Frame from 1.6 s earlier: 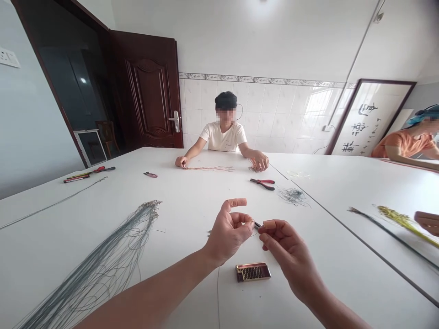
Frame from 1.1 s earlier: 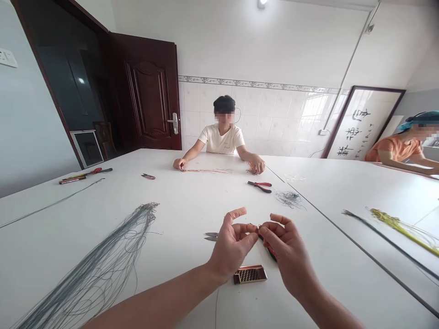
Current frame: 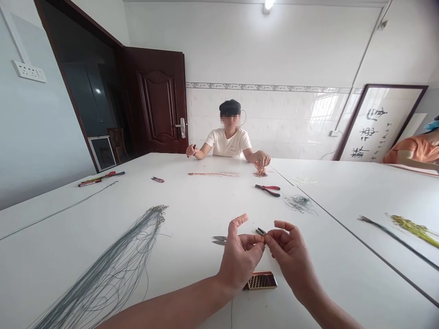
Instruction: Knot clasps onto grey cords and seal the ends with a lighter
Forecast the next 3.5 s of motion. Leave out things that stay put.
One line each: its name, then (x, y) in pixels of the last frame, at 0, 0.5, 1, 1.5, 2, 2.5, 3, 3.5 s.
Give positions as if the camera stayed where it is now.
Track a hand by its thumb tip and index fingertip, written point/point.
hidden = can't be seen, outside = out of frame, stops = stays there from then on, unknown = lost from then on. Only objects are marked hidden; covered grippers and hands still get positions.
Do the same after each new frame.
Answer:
grey cord with clasp: (232, 305) (232, 304) (237, 294) (240, 287) (236, 280) (244, 256) (250, 258) (250, 262)
left hand: (266, 240)/(248, 219) (267, 241)/(249, 220) (264, 232)/(251, 215) (267, 230)/(255, 208) (256, 225)/(244, 208) (241, 199)/(226, 186) (252, 211)/(239, 191) (250, 208)/(236, 187)
right hand: (267, 233)/(274, 225) (266, 234)/(274, 226) (273, 231)/(281, 223) (272, 234)/(279, 225) (269, 235)/(273, 224) (253, 208)/(258, 197) (259, 212)/(264, 201) (264, 208)/(269, 199)

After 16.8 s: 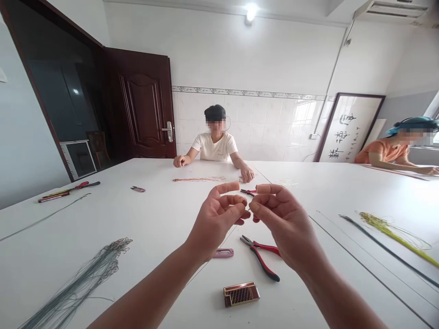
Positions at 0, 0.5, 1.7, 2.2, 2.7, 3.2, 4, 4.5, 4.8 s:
grey cord with clasp: (204, 266) (266, 196) (233, 263) (253, 217) (256, 217) (231, 264) stops
left hand: (245, 203)/(238, 188) (266, 200)/(248, 179) (261, 214)/(240, 185) (257, 213)/(234, 181) (260, 213)/(238, 182) (263, 220)/(241, 186) (261, 224)/(242, 186) (261, 224)/(246, 191) (260, 219)/(245, 189)
right hand: (253, 203)/(256, 195) (268, 197)/(272, 192) (270, 215)/(265, 208) (261, 214)/(264, 196) (264, 220)/(266, 204) (263, 222)/(266, 206) (259, 221)/(263, 208) (262, 226)/(262, 213) (265, 221)/(266, 203)

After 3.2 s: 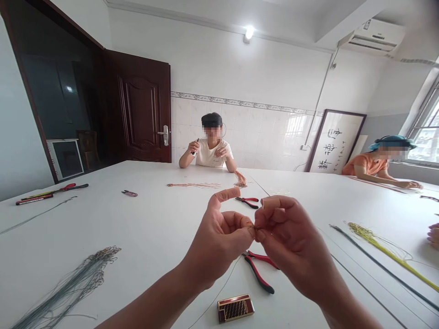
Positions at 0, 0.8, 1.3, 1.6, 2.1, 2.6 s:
left hand: (260, 231)/(239, 195) (259, 235)/(240, 195) (258, 234)/(244, 200) (257, 229)/(243, 198) (254, 224)/(240, 196) (252, 221)/(240, 192)
right hand: (260, 233)/(264, 217) (256, 231)/(260, 219) (259, 236)/(260, 223) (263, 232)/(263, 214) (261, 223)/(261, 212) (255, 221)/(266, 206)

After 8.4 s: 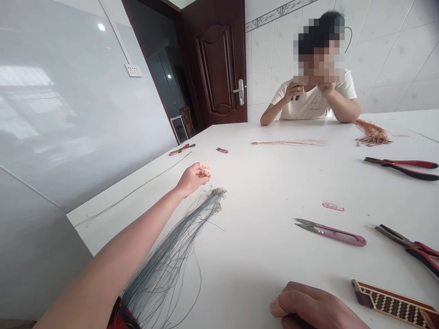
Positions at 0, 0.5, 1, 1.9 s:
grey cord with clasp: (192, 205) (189, 205) (156, 191) (347, 297)
left hand: (210, 172)/(210, 169) (208, 167)/(207, 168) (171, 90)/(157, 74) outside/(399, 192)

